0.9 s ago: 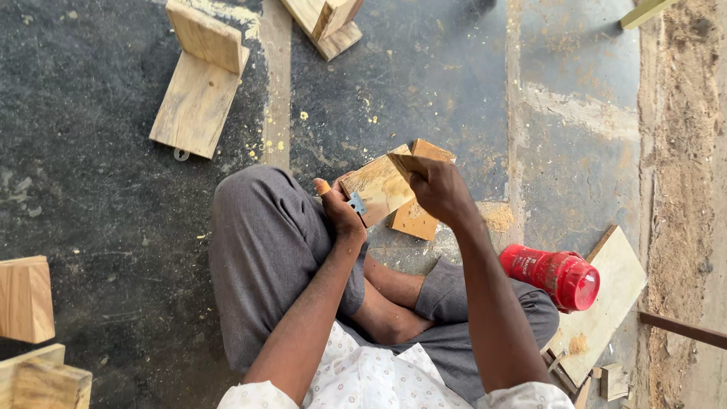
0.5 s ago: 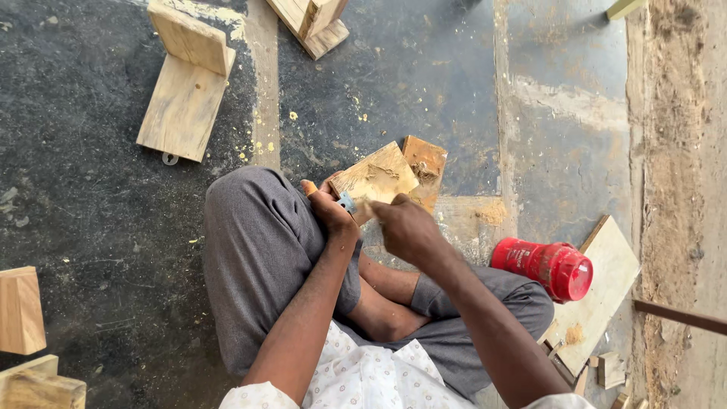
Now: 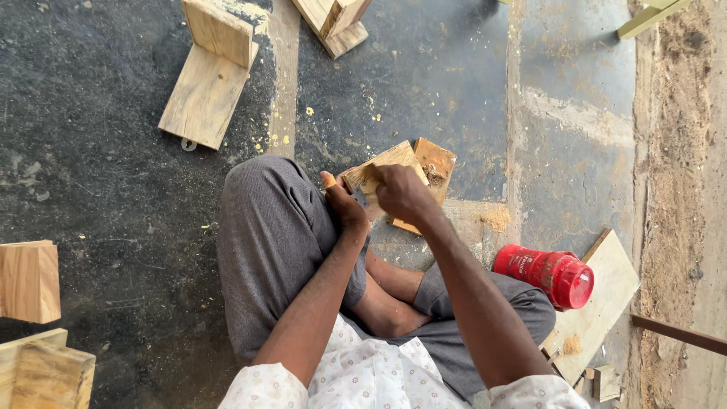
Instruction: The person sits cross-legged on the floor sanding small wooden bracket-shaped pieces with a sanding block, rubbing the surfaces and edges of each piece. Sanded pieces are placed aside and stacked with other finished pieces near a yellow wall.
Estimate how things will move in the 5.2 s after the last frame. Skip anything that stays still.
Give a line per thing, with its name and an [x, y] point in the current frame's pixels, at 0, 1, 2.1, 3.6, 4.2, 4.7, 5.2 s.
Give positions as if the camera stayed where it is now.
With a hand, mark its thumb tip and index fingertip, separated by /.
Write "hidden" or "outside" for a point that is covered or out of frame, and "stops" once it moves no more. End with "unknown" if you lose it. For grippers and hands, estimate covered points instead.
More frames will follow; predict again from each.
L-shaped wooden bracket: [381, 168] [392, 152] [379, 155] [371, 176] [369, 178] [364, 176] [362, 177]
flat rusty metal scraper: [370, 178] [474, 211] [458, 200] [403, 187] [382, 160] [387, 152] [384, 152]
left hand: [316, 168]/[358, 159] [388, 179]/[381, 160] [377, 198]/[383, 179] [390, 142]/[388, 134] [389, 135]/[389, 130] [376, 134]/[386, 123] [387, 128]/[386, 124]
right hand: [391, 180]/[379, 174] [477, 215]/[476, 205] [454, 202]/[454, 190] [408, 198]/[402, 182] [387, 179]/[387, 181] [379, 174]/[369, 161] [375, 175]/[367, 164]

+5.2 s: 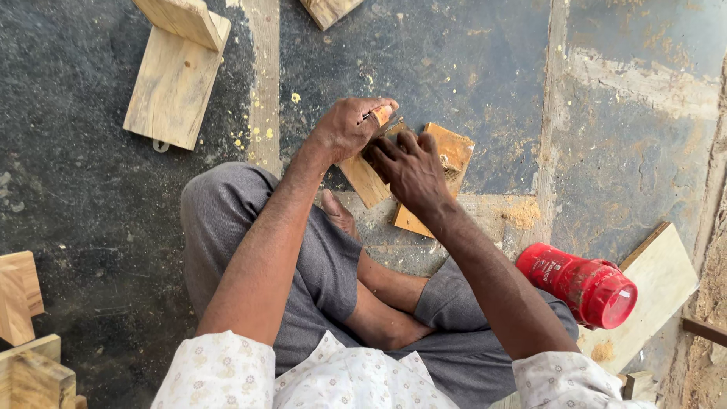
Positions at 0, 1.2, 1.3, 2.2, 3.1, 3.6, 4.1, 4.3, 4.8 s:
L-shaped wooden bracket: [362, 169] [374, 161] [375, 160] [376, 160] [364, 174] [374, 152] [377, 162] [370, 166] [360, 152]
flat rusty metal scraper: [390, 139] [431, 174] [445, 166] [425, 199] [430, 217] [433, 228] [467, 261] [403, 205] [367, 176]
left hand: [390, 112]/[393, 104] [391, 120]/[396, 104] [388, 122]/[393, 109] [395, 109]/[401, 102] [394, 107]/[399, 99] [381, 104]/[388, 99] [374, 120]/[375, 105] [387, 119]/[386, 105] [381, 105]/[381, 91]
right hand: [380, 166]/[370, 153] [447, 189]/[421, 163] [444, 174]/[421, 154] [424, 194]/[408, 189] [387, 169]/[361, 164] [443, 238]/[421, 226] [459, 265]/[462, 245] [409, 224]/[393, 198] [364, 194]/[351, 181]

